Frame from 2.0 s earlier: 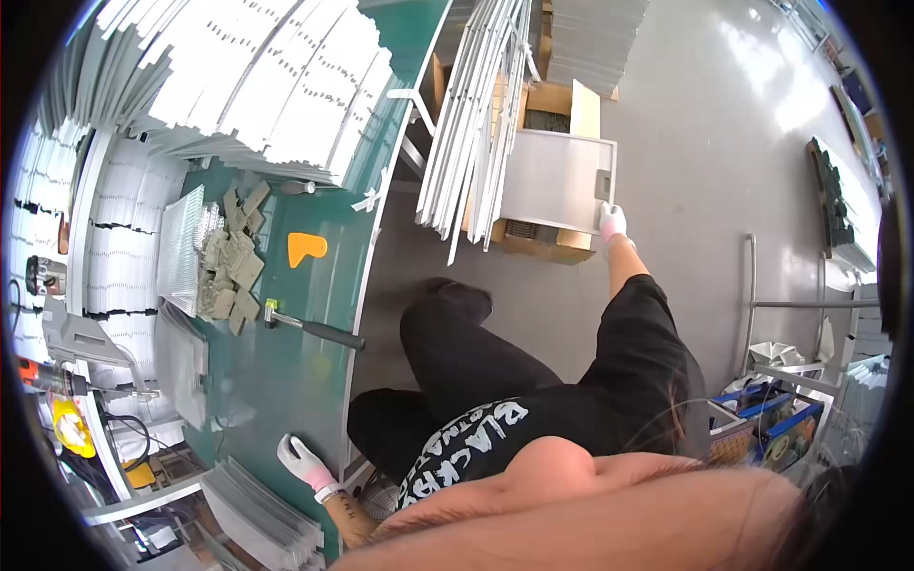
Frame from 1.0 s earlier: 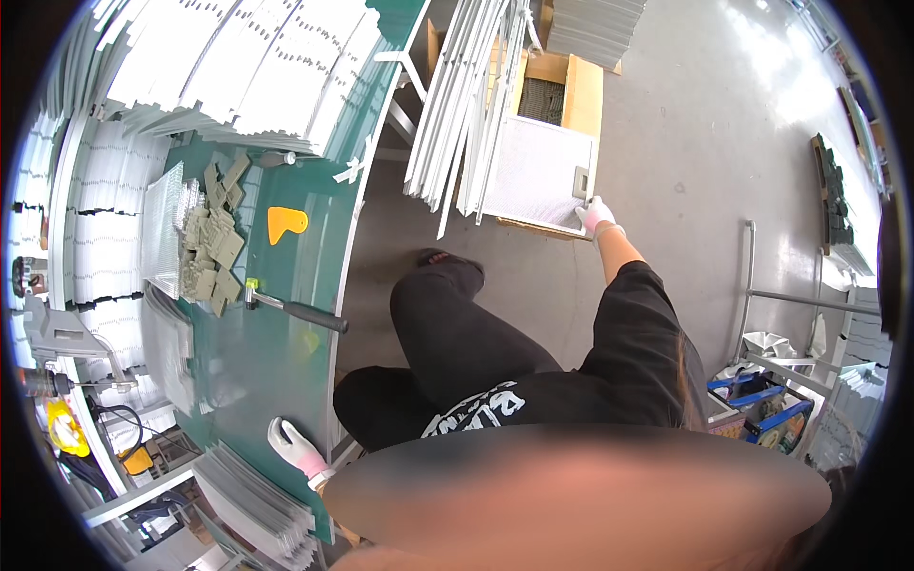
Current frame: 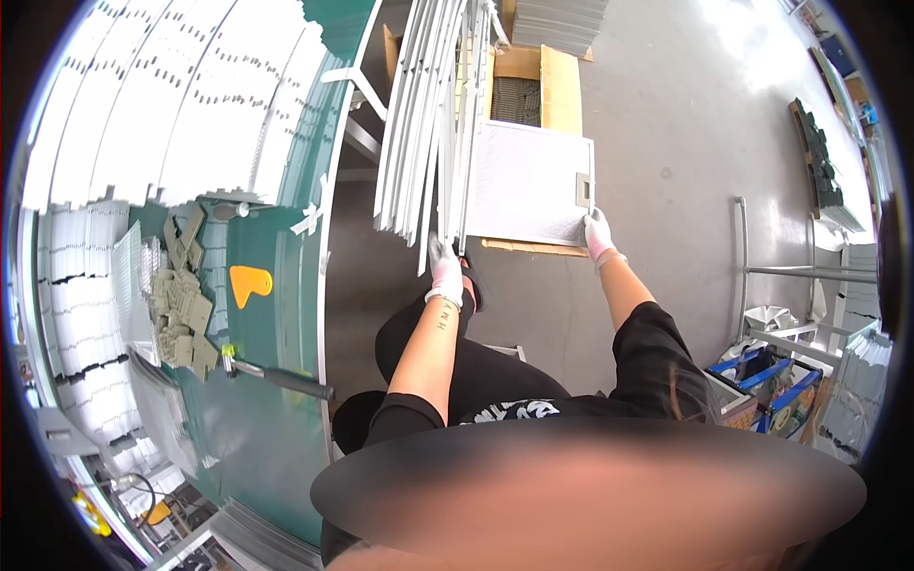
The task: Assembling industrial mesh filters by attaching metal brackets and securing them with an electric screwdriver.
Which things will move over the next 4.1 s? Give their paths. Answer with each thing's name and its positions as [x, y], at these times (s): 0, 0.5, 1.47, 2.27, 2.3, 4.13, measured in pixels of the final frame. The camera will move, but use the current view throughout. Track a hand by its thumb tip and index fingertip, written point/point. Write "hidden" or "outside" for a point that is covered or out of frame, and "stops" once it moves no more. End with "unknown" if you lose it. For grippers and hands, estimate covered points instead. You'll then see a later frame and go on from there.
framed metal mesh filter: [528, 184] [562, 179] [540, 188] [535, 188] [535, 187] [595, 174]
cardboard box: [531, 123] [498, 114] [500, 131] [507, 117] [507, 118] [482, 129]
left hand: [442, 239]/[431, 232] [496, 238]/[492, 218] [502, 256]/[496, 237] [492, 245]/[483, 230] [491, 243]/[483, 229] [478, 226]/[483, 219]
right hand: [582, 213]/[583, 204] [618, 222]/[614, 214] [596, 216]/[607, 205] [590, 215]/[601, 204] [590, 215]/[602, 203] [635, 223]/[629, 227]

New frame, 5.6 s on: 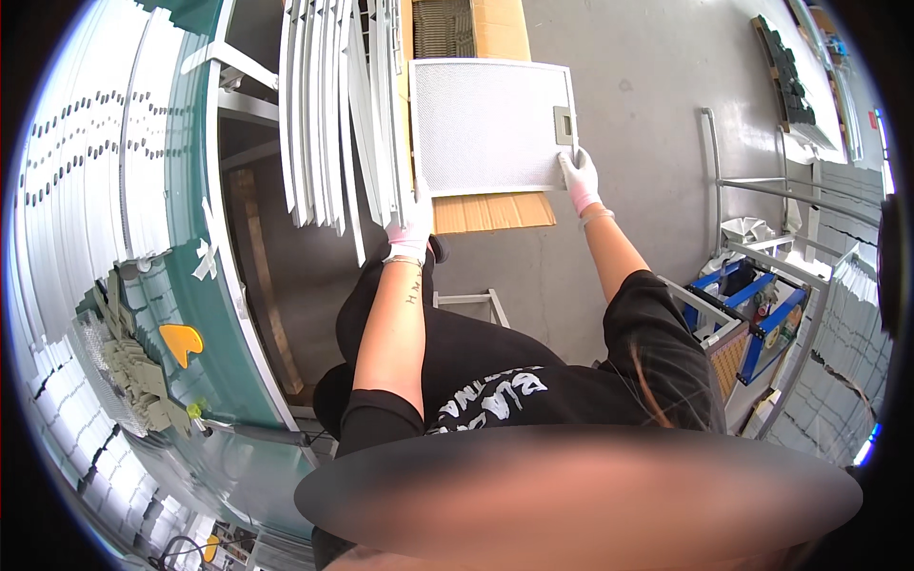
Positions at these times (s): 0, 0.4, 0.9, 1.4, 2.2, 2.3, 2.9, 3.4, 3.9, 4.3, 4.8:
framed metal mesh filter: [493, 126] [510, 126] [492, 122] [480, 118] [489, 113] [503, 117] [487, 113] [488, 115] [448, 203] stops
cardboard box: [476, 100] [478, 99] [473, 98] [467, 94] [474, 96] [481, 98] [474, 106] [454, 66] stops
left hand: [423, 176]/[407, 161] [453, 189]/[448, 155] [406, 183]/[399, 167] [368, 182]/[375, 174] [407, 182]/[403, 166] [427, 177]/[421, 155] [466, 217]/[449, 195] [426, 313]/[402, 285] [322, 551]/[308, 560] outside outside
right hand: [561, 152]/[568, 146] [572, 154]/[580, 148] [560, 152]/[568, 144] [550, 152]/[559, 142] [555, 149]/[557, 145] [571, 154]/[567, 158] [564, 135]/[568, 139] [558, 138]/[569, 132] [377, 314]/[349, 305] [285, 453]/[253, 456] [308, 454]/[279, 461]

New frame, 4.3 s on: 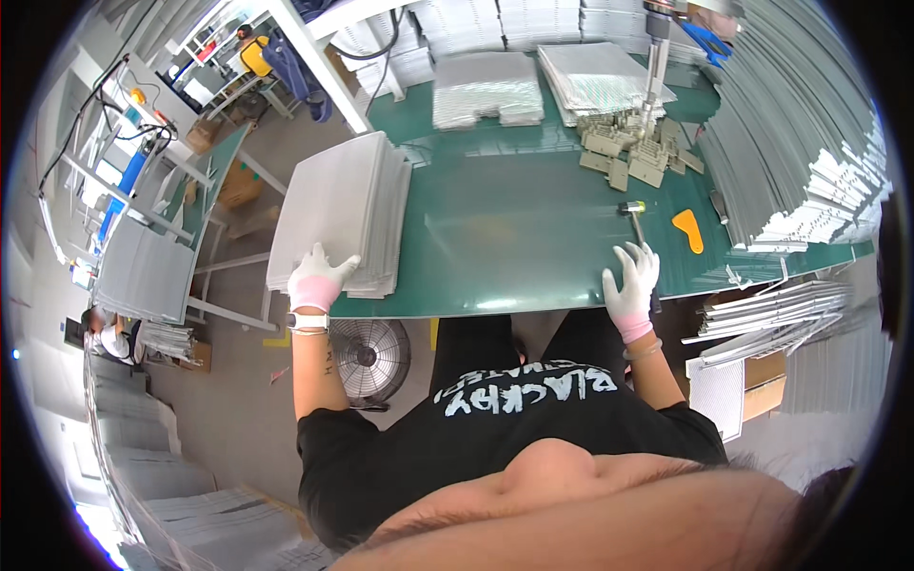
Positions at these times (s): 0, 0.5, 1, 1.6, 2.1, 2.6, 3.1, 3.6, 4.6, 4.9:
notched mesh sheet: [326, 211] [322, 212] [300, 232] [463, 138] [499, 253] [505, 235] [506, 224] [509, 217] [510, 222] hidden
notched mesh sheet: [487, 87] [487, 87] [487, 87] [487, 87] [487, 87] [485, 86] [450, 45] [509, 193] [508, 211] [517, 210]
left hand: [355, 255]/[316, 245] [305, 241]/[278, 235] [309, 284]/[274, 259] [427, 312]/[391, 249] [505, 202]/[490, 195] [464, 107]/[434, 93] [403, 54]/[403, 47] [472, 236]/[444, 209] [477, 253]/[447, 219] [482, 254]/[475, 223]
right hand: [609, 273]/[620, 248] [615, 295]/[622, 272] [605, 279]/[608, 255] [602, 258]/[610, 228] [564, 247]/[554, 222] [564, 237]/[555, 213] [567, 232]/[559, 208] [580, 231]/[595, 195] [569, 244]/[575, 222] [597, 111]/[621, 96]

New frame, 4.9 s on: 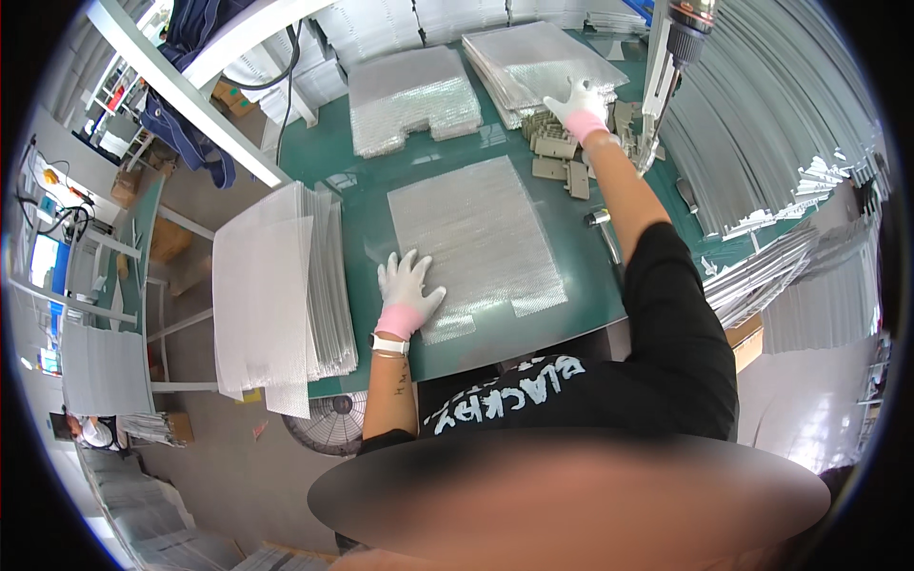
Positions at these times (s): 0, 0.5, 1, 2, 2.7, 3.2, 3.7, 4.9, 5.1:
notched mesh sheet: [474, 247] [474, 240] [481, 250] [486, 270] [486, 270] [486, 270] [486, 270] hidden hidden
notched mesh sheet: [540, 63] [545, 59] [539, 64] [550, 55] [533, 58] [541, 41] [429, 196] [474, 241] [481, 268]
left hand: [440, 293]/[425, 259] [438, 324]/[412, 286] [446, 329]/[421, 291] [452, 320]/[442, 291] [458, 333]/[459, 310] [459, 307]/[465, 285] [425, 291]/[419, 268] [441, 298]/[421, 257] [453, 331]/[443, 287]
right hand: [544, 107]/[568, 86] [549, 92]/[570, 69] [548, 115]/[568, 99] [579, 59]/[594, 45] [541, 69]/[561, 49] [572, 142]/[565, 114] [581, 256]/[605, 209] [547, 245]/[549, 221] [564, 182]/[585, 170]

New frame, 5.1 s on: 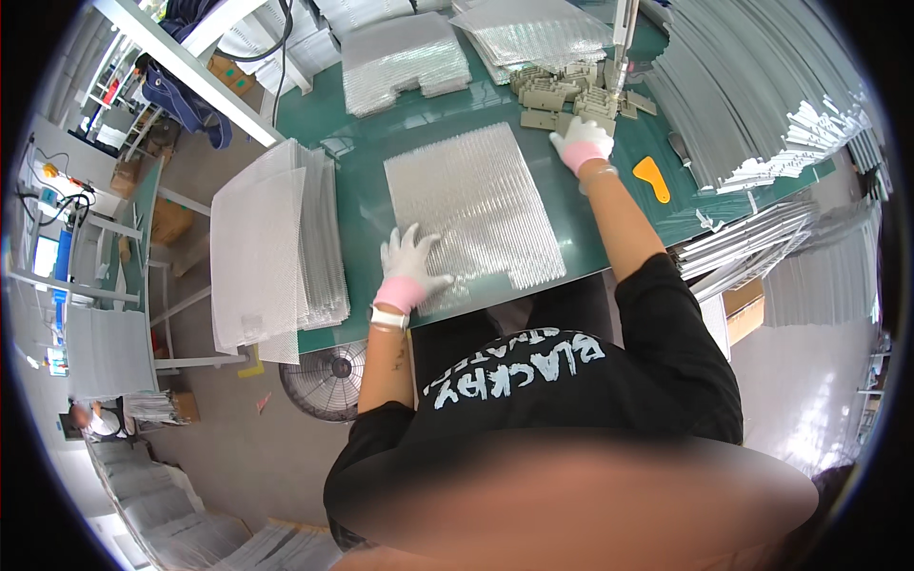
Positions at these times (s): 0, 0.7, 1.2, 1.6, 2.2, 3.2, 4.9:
gray latch bracket: hidden [506, 326] [500, 315] [499, 325] [499, 325] [500, 321] [499, 260]
left hand: [447, 281]/[437, 238] [466, 312]/[478, 314] [483, 321]/[495, 322] [481, 321]/[495, 322] [484, 323]/[494, 320] [480, 324]/[494, 319] [486, 239]/[501, 222]
right hand: [557, 135]/[578, 124] [514, 326]/[509, 327] [504, 319]/[512, 334] [529, 298]/[527, 322] [529, 300]/[529, 317] [529, 300]/[533, 319] [602, 272]/[598, 279]

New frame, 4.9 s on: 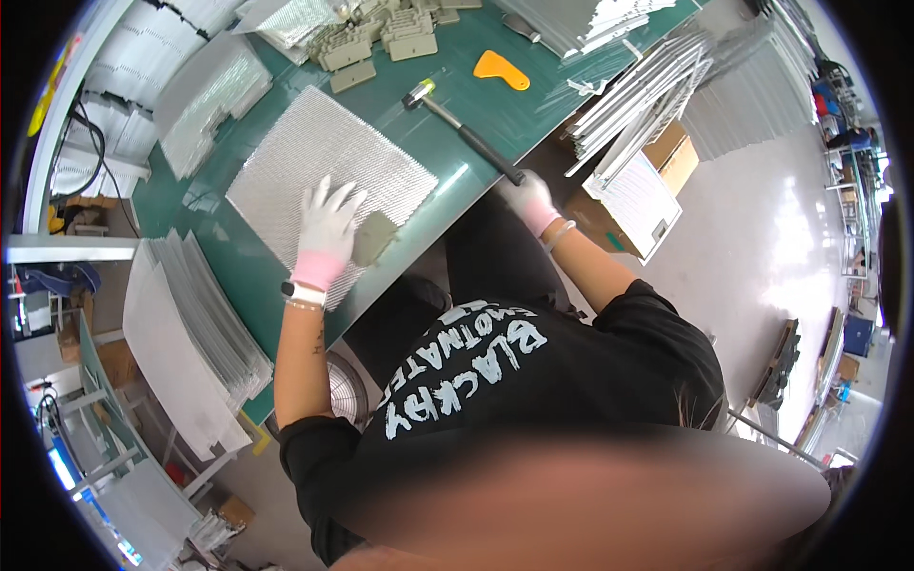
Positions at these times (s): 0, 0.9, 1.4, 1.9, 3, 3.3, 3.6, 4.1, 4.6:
notched mesh sheet: [328, 188] [318, 186] [318, 186] [318, 186] [287, 193] [282, 189] [281, 203] [294, 199] [248, 191]
gray latch bracket: [373, 238] [358, 237] [358, 237] [358, 237] [318, 246] [313, 240] [320, 249] [340, 243] [347, 266]
aluminum frame strip: hidden [527, 179] [505, 308] [481, 237] [452, 231] [442, 233] [449, 222] [468, 230] [477, 237]
left hand: [357, 221]/[363, 195] [368, 294]/[394, 251] [210, 365]/[258, 339] [324, 282]/[290, 276] [359, 180]/[367, 172] [364, 174]/[369, 167] [398, 184]/[389, 174] [285, 300]/[285, 280] [293, 326]/[232, 314]
right hand: [502, 189]/[503, 197] [502, 201]/[488, 195] [705, 71]/[685, 74] [405, 127]/[403, 135] [445, 234]/[431, 198] [438, 241]/[421, 206] [417, 205]/[400, 181] [382, 176]/[379, 173] [413, 169]/[400, 158]

